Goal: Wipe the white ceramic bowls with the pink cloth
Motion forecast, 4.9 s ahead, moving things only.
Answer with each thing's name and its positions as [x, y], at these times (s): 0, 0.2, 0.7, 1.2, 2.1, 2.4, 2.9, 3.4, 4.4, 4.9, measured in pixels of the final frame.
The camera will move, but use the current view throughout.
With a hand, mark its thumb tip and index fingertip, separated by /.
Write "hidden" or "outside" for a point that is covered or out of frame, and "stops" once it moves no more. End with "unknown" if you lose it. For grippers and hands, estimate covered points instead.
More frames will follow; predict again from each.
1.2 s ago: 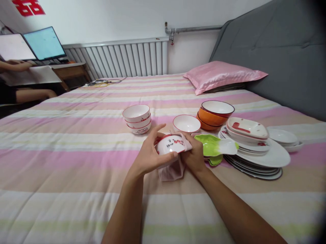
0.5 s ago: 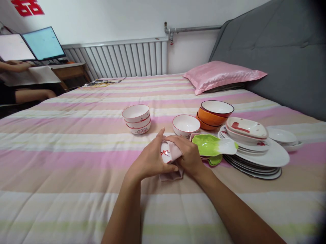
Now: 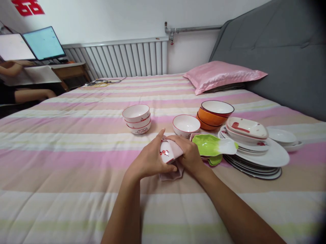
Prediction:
pink cloth: [174, 161] [174, 161] [174, 163] [175, 162] [175, 162] [175, 164] [174, 167] [173, 169] [173, 169] [172, 172]
left hand: [175, 169]/[165, 129] [175, 169]/[164, 129] [174, 168]/[164, 130] [176, 168]/[173, 131] [172, 164]/[171, 138] [172, 164]/[169, 136] [172, 165]/[170, 139] stops
right hand: [175, 149]/[165, 138] [175, 149]/[165, 137] [176, 149]/[166, 138] [177, 149]/[168, 137] [181, 145]/[171, 135] [176, 144]/[169, 142] [174, 149]/[168, 135] [171, 153]/[163, 139] [177, 153]/[162, 137] [175, 153]/[164, 138]

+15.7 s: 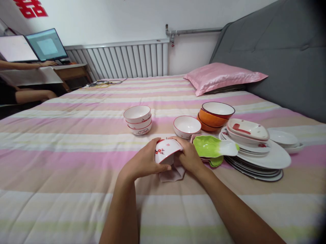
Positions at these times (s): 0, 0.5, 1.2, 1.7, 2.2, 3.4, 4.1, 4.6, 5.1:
left hand: [170, 168]/[167, 141] [170, 168]/[167, 141] [170, 167]/[167, 141] [170, 168]/[167, 141] [174, 166]/[163, 136] [178, 155]/[165, 132] [174, 146]/[162, 129] [170, 138]/[160, 127] [162, 134]/[155, 126]
right hand: [178, 152]/[167, 141] [178, 152]/[167, 140] [178, 152]/[167, 140] [178, 152]/[167, 140] [177, 152]/[167, 140] [177, 150]/[167, 138] [178, 144]/[171, 135] [178, 139]/[172, 136] [175, 139]/[171, 135]

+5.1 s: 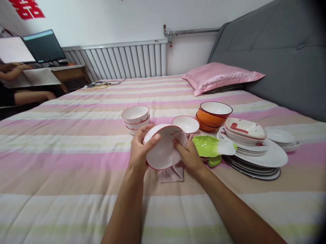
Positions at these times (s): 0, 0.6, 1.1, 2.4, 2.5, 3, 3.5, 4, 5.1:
white bowl with red flowers: [162, 147] [159, 143] [156, 141] [143, 136] [143, 136] [143, 136] [141, 136] [127, 135] [160, 148]
pink cloth: [174, 163] [173, 161] [171, 163] [165, 159] [165, 159] [164, 160] [167, 156] [148, 164] [173, 156]
left hand: [160, 135]/[153, 126] [152, 130]/[149, 125] [148, 129]/[145, 125] [130, 126]/[131, 125] [130, 126]/[131, 125] [129, 127]/[130, 126] [126, 127]/[128, 125] [112, 128]/[115, 124] [161, 134]/[152, 134]
right hand: [173, 140]/[169, 135] [170, 142]/[166, 134] [168, 143]/[164, 140] [166, 181]/[162, 163] [168, 178]/[163, 164] [171, 173]/[169, 171] [173, 156]/[165, 151] [159, 165]/[153, 153] [176, 145]/[173, 146]

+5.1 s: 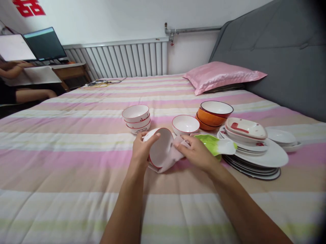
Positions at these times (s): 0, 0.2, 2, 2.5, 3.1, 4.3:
white bowl with red flowers: [159, 147] [163, 146] [175, 183] [175, 184] [176, 184] [175, 175]
pink cloth: [172, 155] [161, 163] [166, 200] [171, 198] [175, 200] [177, 207]
left hand: [161, 132]/[152, 133] [167, 136]/[156, 135] [154, 181]/[161, 171] [176, 201]/[167, 175] [178, 200]/[165, 169] [180, 191]/[169, 174]
right hand: [175, 144]/[173, 145] [161, 163]/[157, 156] [168, 218]/[164, 192] [170, 219]/[163, 206] [168, 219]/[164, 205] [177, 205]/[170, 204]

